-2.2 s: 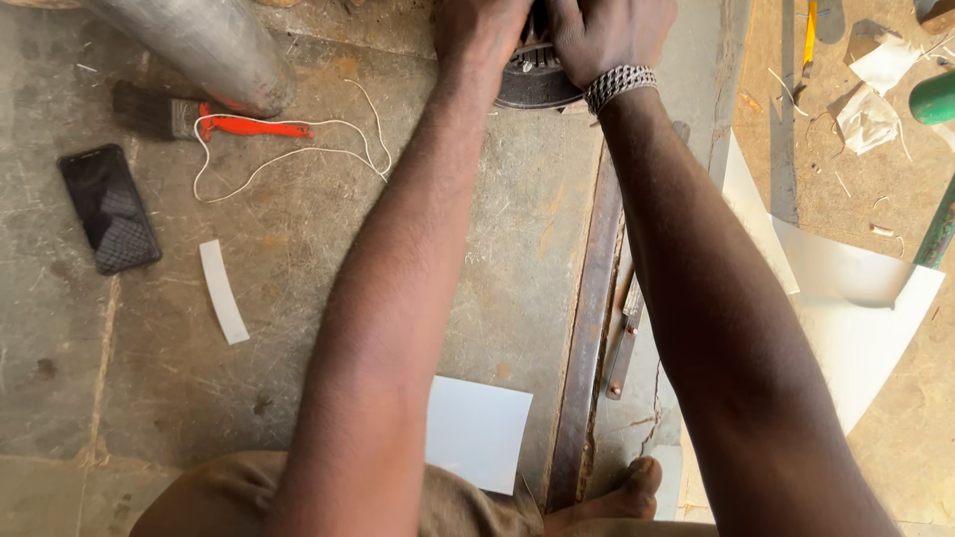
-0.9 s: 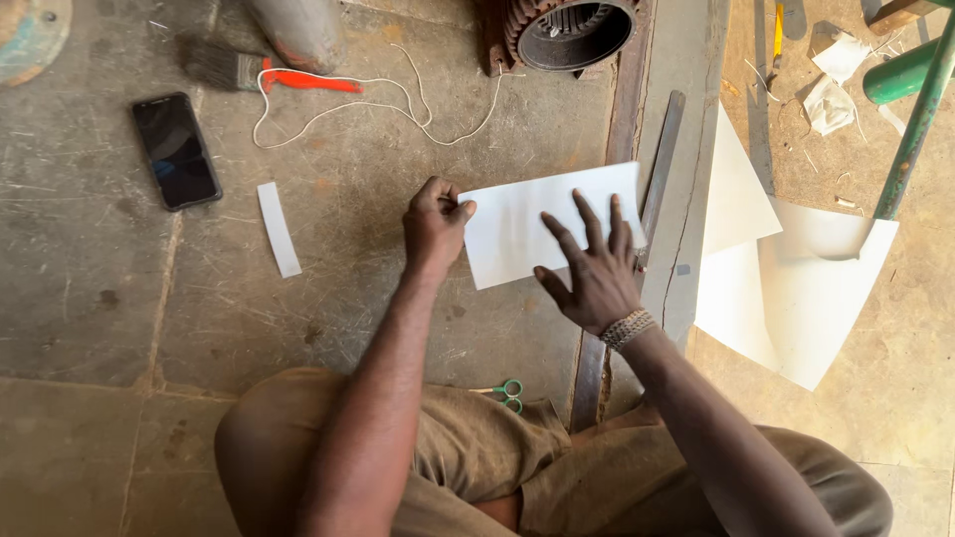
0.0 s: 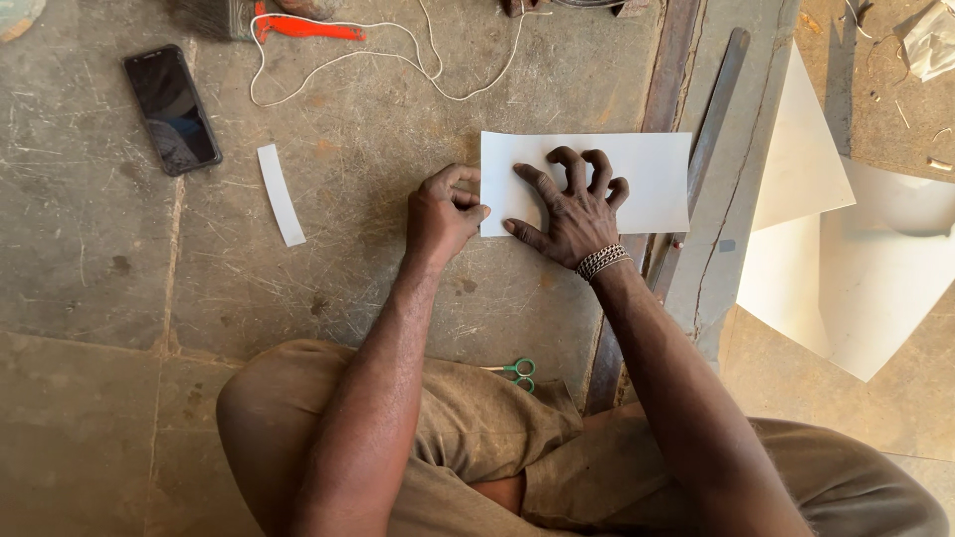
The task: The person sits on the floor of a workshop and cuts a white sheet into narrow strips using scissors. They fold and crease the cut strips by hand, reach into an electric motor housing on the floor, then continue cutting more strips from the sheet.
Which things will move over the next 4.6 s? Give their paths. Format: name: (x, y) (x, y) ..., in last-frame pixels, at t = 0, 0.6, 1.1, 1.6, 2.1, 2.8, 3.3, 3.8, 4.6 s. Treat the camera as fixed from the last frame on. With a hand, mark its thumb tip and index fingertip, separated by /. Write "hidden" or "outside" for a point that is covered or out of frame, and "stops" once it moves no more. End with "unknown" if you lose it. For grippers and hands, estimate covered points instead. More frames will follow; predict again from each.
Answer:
white rectangular sheet: (585, 183) (617, 168) (613, 168) (603, 174) (600, 177) (598, 171) stops
left hand: (486, 207)/(478, 177) (512, 205)/(514, 164) (527, 215)/(530, 165) (513, 219)/(512, 173) (508, 216)/(508, 173) (510, 212)/(508, 169) (509, 210)/(507, 169) (511, 212)/(508, 168) (501, 220)/(454, 144)
right hand: (512, 229)/(522, 171) (512, 217)/(526, 156) (533, 210)/(535, 161) (512, 203)/(535, 155) (507, 203)/(532, 149) (509, 206)/(533, 144) (510, 209)/(531, 145) (512, 220)/(531, 144) (506, 221)/(535, 119)

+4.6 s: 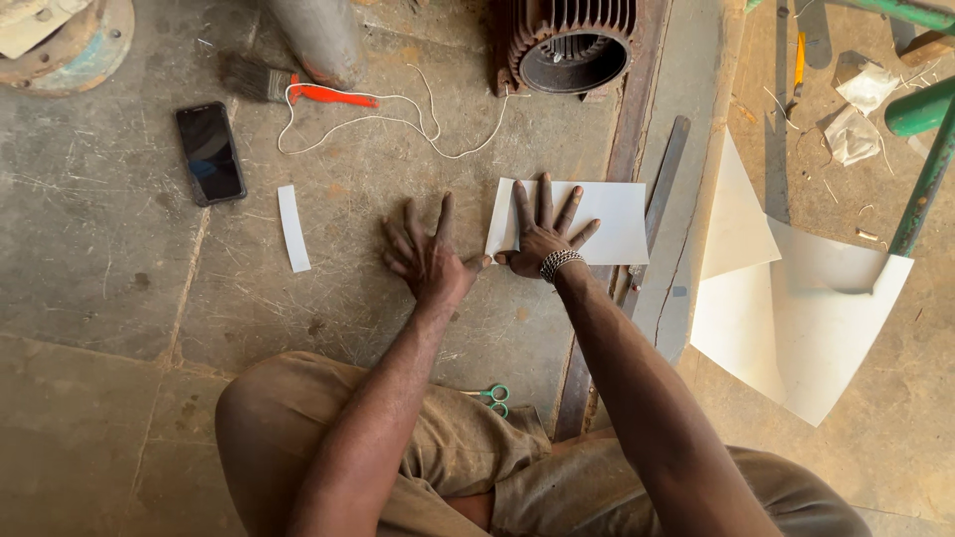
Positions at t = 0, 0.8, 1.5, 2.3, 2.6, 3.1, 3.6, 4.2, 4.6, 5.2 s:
white rectangular sheet: (567, 222) (566, 224) (567, 225) (566, 226) (564, 226) (563, 226) (559, 225) (554, 224) (551, 221) (550, 213)
left hand: (487, 266)/(449, 198) (478, 244)/(412, 170) (482, 224)/(408, 148) (489, 206)/(403, 134) (489, 198)/(402, 125) (480, 189)/(402, 112) (474, 177)/(398, 106) (478, 197)/(428, 104) (474, 217)/(435, 124) (476, 257)/(428, 162)
right hand: (492, 267)/(520, 182) (491, 268)/(515, 186) (493, 269)/(515, 190) (495, 271)/(513, 192) (495, 272)/(512, 193) (494, 273)/(511, 194) (489, 269)/(505, 191) (484, 266)/(500, 188) (481, 261)/(499, 186) (474, 251)/(495, 174)

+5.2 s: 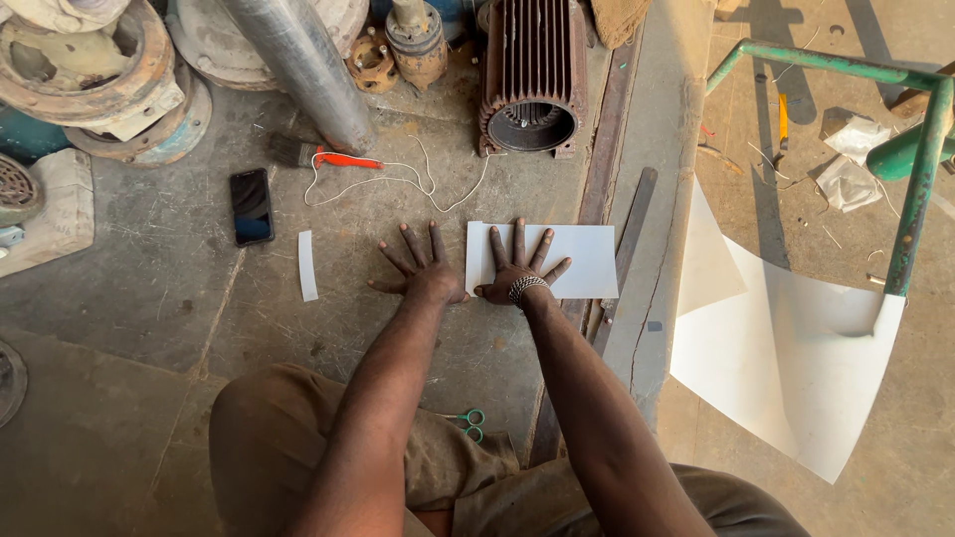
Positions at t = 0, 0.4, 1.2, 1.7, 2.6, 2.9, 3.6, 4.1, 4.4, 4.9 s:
white rectangular sheet: (542, 261) (544, 266) (558, 263) (562, 264) (559, 263) (564, 265) (543, 250) (540, 249) (521, 229) (495, 194)
green-handled scissors: (460, 419) (460, 419) (460, 419) (460, 419) (460, 419) (460, 419) (470, 418) (478, 405) (491, 382) (483, 326)
white string: (395, 179) (392, 179) (476, 293) (472, 310) (328, 256) stops
left hand: (473, 300)/(432, 218) (446, 217)/(448, 205) (501, 358)/(476, 308) (527, 372)/(478, 314) (499, 289)/(470, 245) (506, 288)/(495, 271) (495, 272)/(491, 249) (489, 269)/(486, 245) (469, 255)/(462, 227) (442, 234)/(431, 202)
right hand: (473, 296)/(493, 228) (477, 303)/(496, 234) (501, 298)/(514, 239) (525, 281)/(516, 246) (522, 280)/(514, 244) (518, 281)/(523, 240) (501, 430)/(491, 417) (516, 405)/(520, 401) (548, 389)/(549, 389) (512, 394)/(511, 378)

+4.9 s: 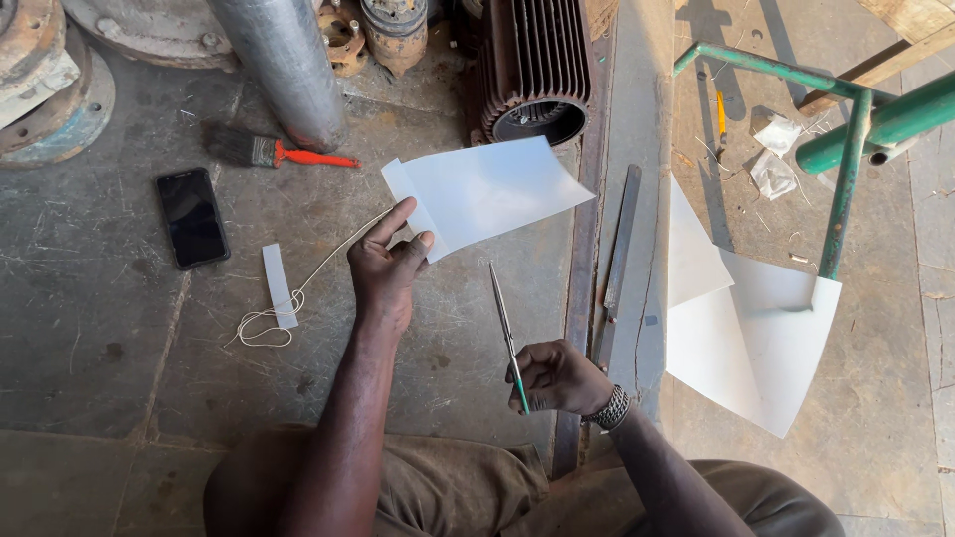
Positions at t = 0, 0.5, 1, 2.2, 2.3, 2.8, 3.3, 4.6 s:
white rectangular sheet: (486, 194) (512, 191) (539, 205) (544, 222) (545, 221) (538, 223) (529, 221) (525, 267)
green-handled scissors: (509, 343) (506, 350) (511, 345) (512, 338) (513, 338) (510, 335) (504, 353) (486, 381)
white string: (313, 274) (313, 274) (313, 274) (313, 274) (313, 274) (313, 274) (313, 274) (362, 262)
left hand: (432, 240)/(413, 203) (451, 244)/(432, 205) (473, 262)/(458, 211) (482, 270)/(467, 220) (482, 270)/(467, 221) (481, 268)/(467, 220) (469, 268)/(460, 222) (414, 222)/(399, 212)
right hand: (518, 402)/(513, 386) (519, 414)/(513, 393) (523, 415)/(512, 386) (522, 405)/(513, 381) (521, 404)/(513, 382) (519, 401)/(513, 376) (521, 407)/(522, 386) (490, 288)/(488, 260)

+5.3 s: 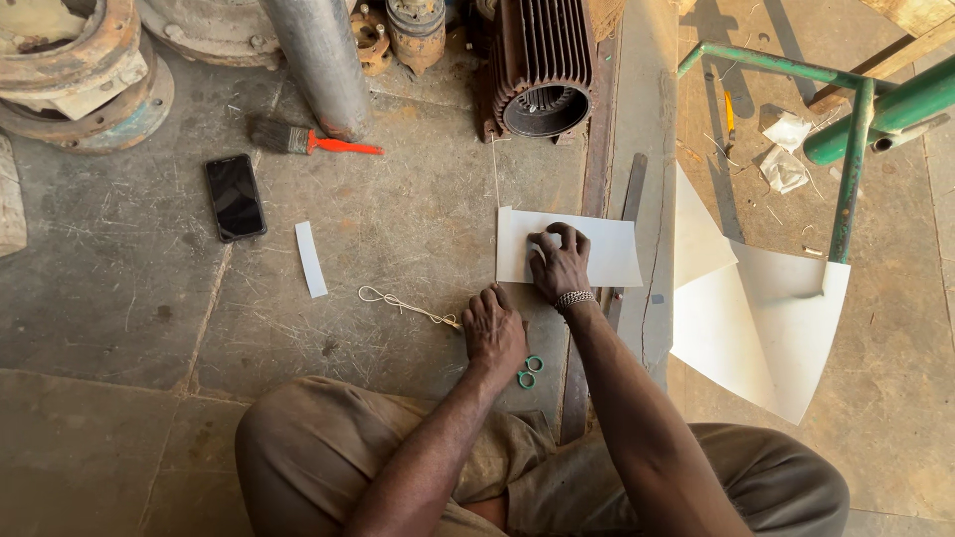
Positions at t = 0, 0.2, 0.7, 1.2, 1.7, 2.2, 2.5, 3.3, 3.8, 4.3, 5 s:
white rectangular sheet: (569, 249) (570, 249) (570, 251) (571, 257) (571, 261) (571, 263) (571, 262) (575, 259) (564, 252) (546, 248) (552, 252)
white string: (463, 319) (463, 323) (465, 325) (474, 295) (469, 290) (468, 291) (468, 282) (396, 211) stops
narrow white strip: hidden hidden hidden hidden hidden hidden hidden (502, 244) (337, 251) stops
left hand: (525, 325)/(491, 283) (530, 326)/(490, 285) (519, 335)/(491, 293) (483, 295)/(469, 298) (467, 297)/(457, 290) (465, 296)/(454, 291) (464, 286)/(454, 279) (501, 310)/(497, 253) (404, 286)/(365, 249) (484, 260)/(478, 251) (497, 283)/(497, 237)
right hand: (527, 250)/(528, 233) (506, 248)/(536, 234) (494, 271)/(507, 222) (495, 291)/(500, 221) (500, 305)/(501, 225) (496, 307)/(504, 223) (496, 305)/(504, 222) (493, 300)/(507, 219) (483, 295)/(511, 210) (495, 277)/(501, 229) (500, 292)/(497, 239)

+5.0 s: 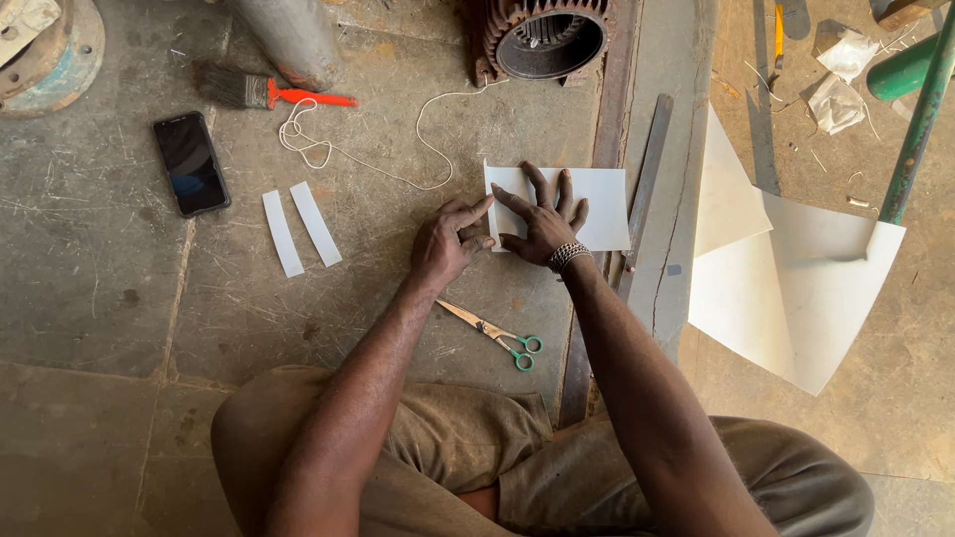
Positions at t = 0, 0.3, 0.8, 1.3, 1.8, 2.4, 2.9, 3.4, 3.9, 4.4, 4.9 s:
left hand: (496, 246)/(495, 194) (493, 249)/(498, 207) (490, 249)/(497, 207) (492, 248)/(497, 206) (491, 247)/(497, 206) (493, 247)/(497, 206) (492, 247)/(496, 207) (492, 246)/(496, 206) (489, 246)/(497, 206) (483, 253)/(438, 180) (473, 248)/(409, 174)
right hand: (500, 253)/(496, 193) (505, 236)/(506, 195) (496, 234)/(517, 171) (493, 232)/(515, 168) (493, 232)/(513, 169) (494, 245)/(513, 172) (496, 255)/(512, 171) (496, 255)/(513, 172) (494, 259)/(511, 170) (486, 256)/(511, 164) (481, 258)/(504, 167)

